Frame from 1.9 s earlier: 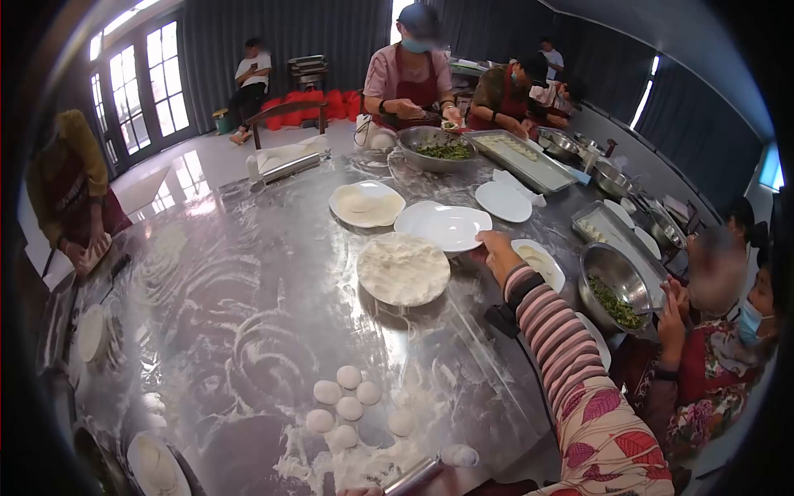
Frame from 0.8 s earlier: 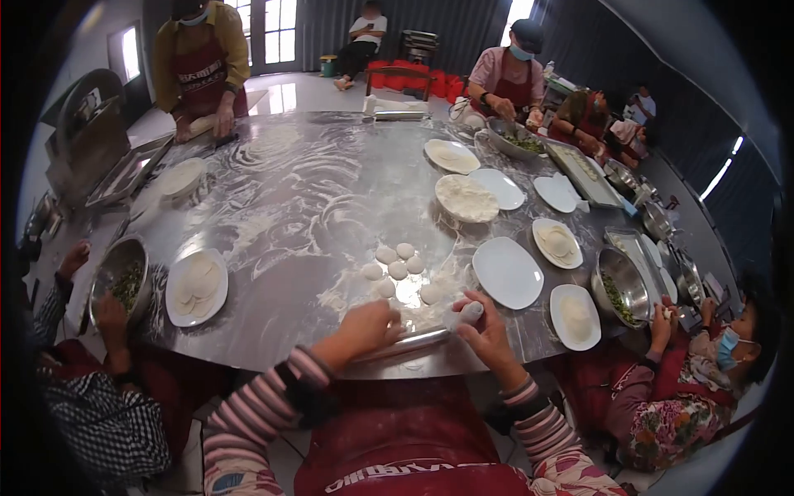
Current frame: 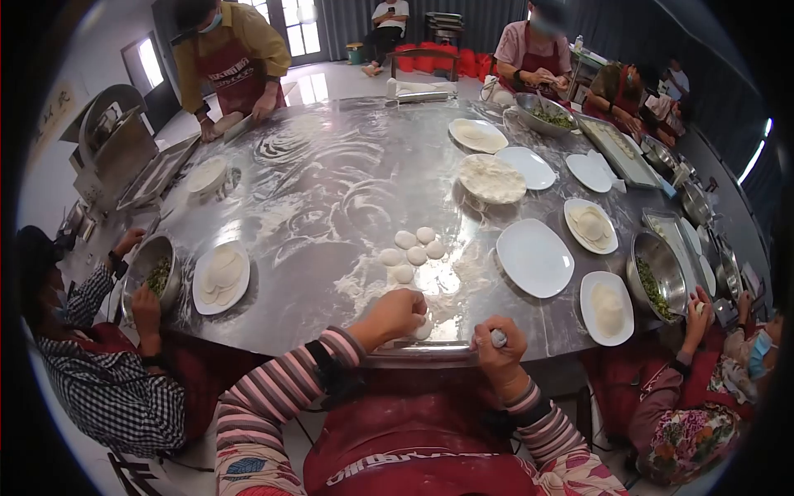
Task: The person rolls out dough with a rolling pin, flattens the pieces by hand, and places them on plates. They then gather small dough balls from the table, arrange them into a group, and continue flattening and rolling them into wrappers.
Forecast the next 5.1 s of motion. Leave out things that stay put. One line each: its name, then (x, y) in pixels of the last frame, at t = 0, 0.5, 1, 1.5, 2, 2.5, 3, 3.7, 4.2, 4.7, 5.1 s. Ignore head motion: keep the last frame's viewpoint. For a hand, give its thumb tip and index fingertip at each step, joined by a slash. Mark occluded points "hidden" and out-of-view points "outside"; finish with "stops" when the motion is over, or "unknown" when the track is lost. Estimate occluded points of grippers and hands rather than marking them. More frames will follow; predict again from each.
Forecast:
steel rolling pin with upright handle: (428, 356) (423, 356) (423, 346) (423, 337) (421, 334) (423, 328) (427, 328) (426, 353) (435, 341) (426, 335) (415, 327)
small dough piece: (421, 329) (428, 329) (432, 328) (433, 318) (434, 313) (439, 310) (444, 302) (430, 327) (531, 258) stops
left hand: (420, 320)/(419, 314) (416, 320)/(415, 317) (421, 322)/(420, 318) (426, 319)/(422, 315) (427, 311)/(423, 310) (429, 308)/(428, 305) (431, 309)/(431, 307) (429, 315)/(425, 309) (477, 250)/(461, 260) (402, 243)/(452, 241) (393, 294)/(382, 267)
right hand: (475, 328)/(484, 332) (475, 316)/(487, 317) (469, 302)/(482, 303) (468, 285)/(479, 284) (464, 277)/(475, 278) (463, 272)/(475, 272) (463, 272)/(475, 272) (474, 312)/(485, 314) (466, 304)/(481, 301) (427, 297)/(433, 253) (438, 294)/(447, 266)

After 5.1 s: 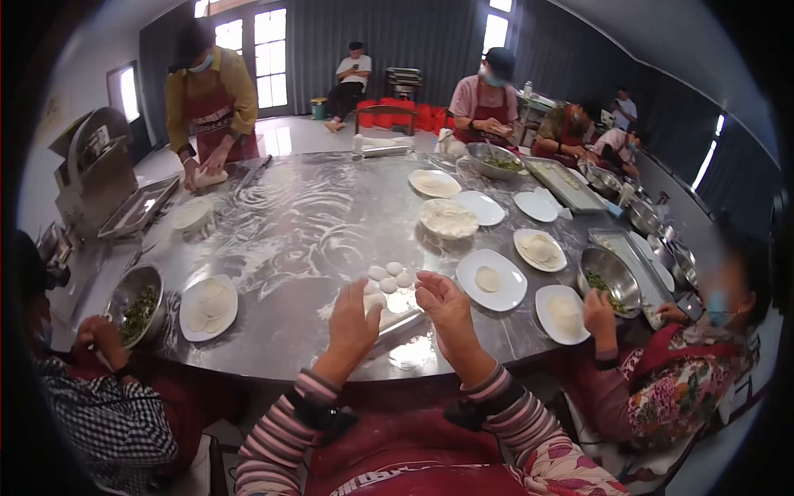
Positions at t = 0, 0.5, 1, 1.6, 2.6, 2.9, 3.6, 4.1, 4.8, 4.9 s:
steel rolling pin with upright handle: (399, 324) (409, 324) (411, 321) hidden (411, 322) (405, 324) (392, 329) (405, 341) (402, 354) (400, 339)
small dough piece: (378, 300) (378, 300) (378, 300) (378, 300) (378, 300) (378, 300) (378, 300) (398, 325) (403, 341) (402, 337)
left hand: (377, 305)/(367, 283) (384, 344)/(385, 329) (384, 339)/(385, 325) unknown
right hand: (416, 293)/(420, 276) (378, 495)/(342, 332) (354, 495)/(301, 361) (358, 494)/(289, 378) (412, 463)/(332, 399) unknown

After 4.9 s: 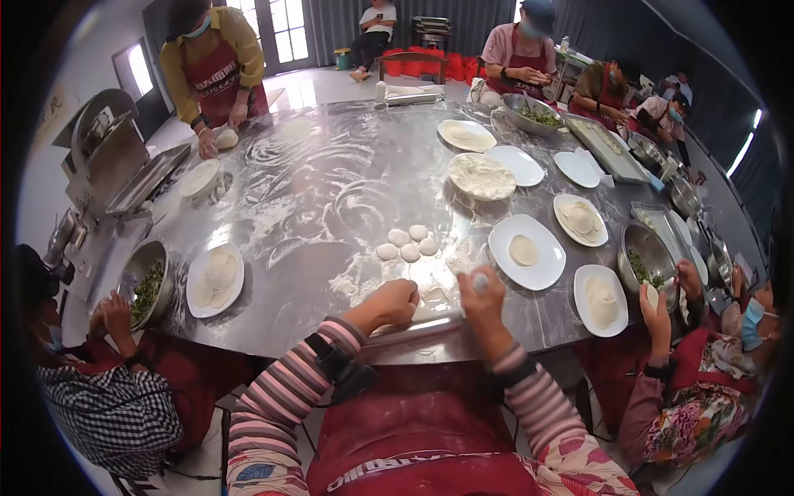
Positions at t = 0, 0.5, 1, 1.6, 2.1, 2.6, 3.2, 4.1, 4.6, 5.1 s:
steel rolling pin with upright handle: (417, 329) (419, 322) (423, 319) (420, 336) (419, 348) (420, 352) (419, 332) (431, 346) (421, 347) (415, 329)
small dough piece: (422, 315) (434, 301) (438, 295) (432, 315) (431, 319) (432, 324) (429, 316) (528, 252) stops
small dough piece: (428, 247) (428, 247) (428, 247) (428, 247) (428, 247) (428, 247) (428, 247) hidden hidden (425, 304)
left hand: (412, 308)/(410, 307) (423, 306)/(420, 303) (428, 299)/(425, 297) (422, 307)/(421, 302) (420, 312)/(418, 307) (419, 312)/(419, 311) (414, 313)/(415, 309) (452, 243)/(451, 234) (436, 254)/(435, 239) (418, 311)/(415, 306)
right hand: (459, 277)/(471, 281) (456, 266)/(467, 268) (453, 260)/(465, 261) (466, 281)/(476, 281) (471, 296)/(481, 297) (472, 302)/(483, 303) (466, 285)/(476, 285) (470, 312)/(484, 308) (471, 309)/(483, 311) (457, 273)/(468, 274)

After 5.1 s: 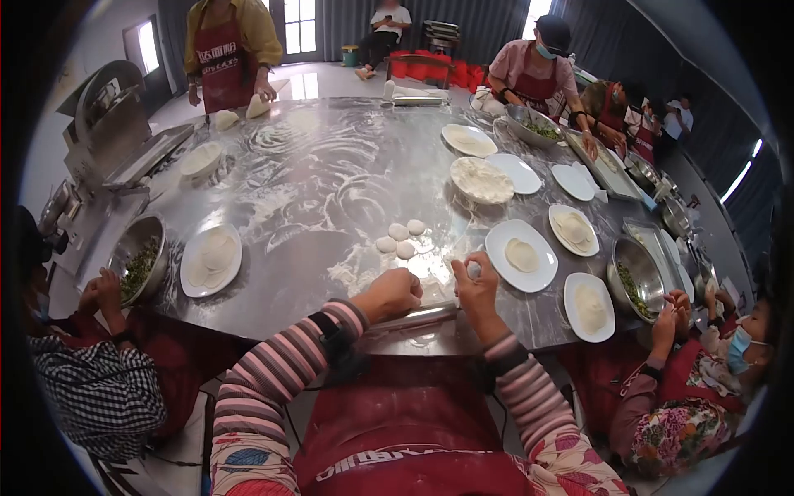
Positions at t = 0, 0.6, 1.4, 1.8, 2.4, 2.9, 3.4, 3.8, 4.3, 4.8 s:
steel rolling pin with upright handle: (412, 320) (410, 336) (410, 341) (412, 342) (413, 329) (413, 322) (412, 316) (428, 341) (429, 336) (417, 340)
small dough piece: (422, 298) (409, 316) (419, 316) (419, 316) (424, 312) (422, 307) (426, 296) (432, 308) (518, 255) (518, 255)
small dough piece: (416, 227) (416, 227) (416, 227) (416, 227) (416, 227) (416, 227) (416, 227) (416, 227) (422, 260) (429, 299)
left hand: (415, 303)/(412, 299) (409, 305)/(405, 308) (410, 308)/(407, 306) (410, 307)/(408, 303) (418, 306)/(418, 302) (416, 305)/(415, 302) (414, 301)/(412, 299) (444, 293)/(442, 290) (420, 223)/(419, 217) (431, 285)/(428, 279)
right hand: (456, 268)/(467, 270) (466, 282)/(475, 282) (468, 290)/(479, 291) (467, 293)/(478, 294) (465, 282)/(476, 283) (464, 274)/(475, 275) (459, 264)/(469, 264) (470, 307)/(483, 305) stops

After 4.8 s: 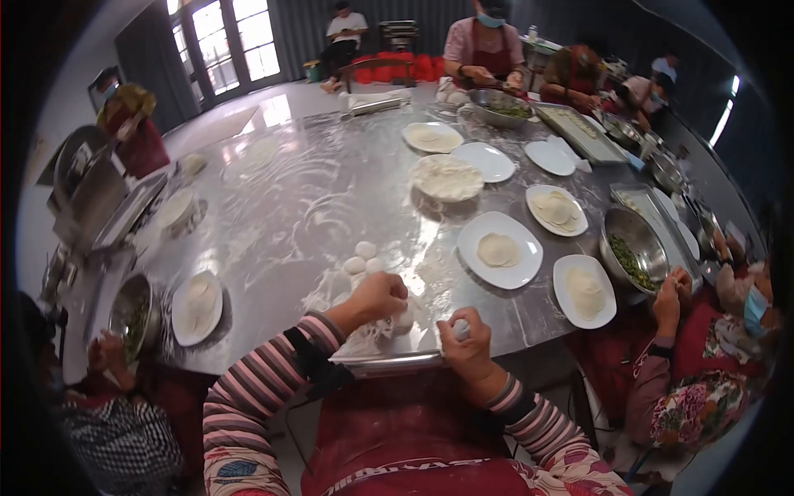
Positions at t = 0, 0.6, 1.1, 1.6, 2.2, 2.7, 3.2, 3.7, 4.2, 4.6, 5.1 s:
steel rolling pin with upright handle: (390, 363) (389, 354) (389, 340) (388, 333) (391, 346) (392, 357) (391, 361) (388, 364) (388, 364) (403, 361) (392, 365)
small dough piece: (402, 316) (387, 331) (396, 323) (405, 310) (403, 322) (404, 328) (403, 329) (400, 328) (394, 330) (511, 261) (511, 261)
left hand: (402, 301)/(399, 295) (384, 328)/(383, 323) (385, 324)/(385, 325) (393, 319)/(391, 317) (394, 320)/(395, 316) (392, 321)/(392, 317) (392, 322)/(392, 318) (385, 318)/(387, 317) (395, 317)/(391, 313) (449, 244)/(447, 242) (377, 274)/(380, 267)
right hand: (437, 323)/(451, 320) (437, 302)/(445, 298) (430, 283)/(439, 282) (424, 276)/(434, 274) (433, 290)/(443, 288) (436, 298)/(446, 296) (440, 306)/(451, 305) (438, 310)/(448, 309) (437, 314)/(450, 312) stops

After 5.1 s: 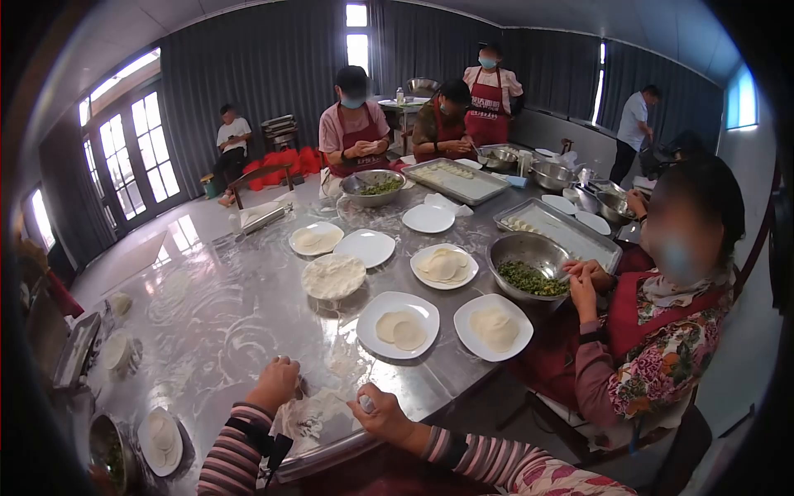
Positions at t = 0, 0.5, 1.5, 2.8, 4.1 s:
steel rolling pin with upright handle: (325, 453) (326, 441) (320, 432) (324, 439) (341, 437)
small dough piece: hidden hidden (328, 406) (324, 418) (320, 422)
left hand: (295, 381)/(295, 374) (327, 424)/(324, 420) (320, 418)/(316, 417) (316, 422)/(314, 423) (314, 418)/(308, 414)
right hand: (349, 403)/(359, 396) (337, 393)/(348, 388) (328, 377)/(332, 373) (333, 386)/(341, 378) (422, 346)/(424, 335)

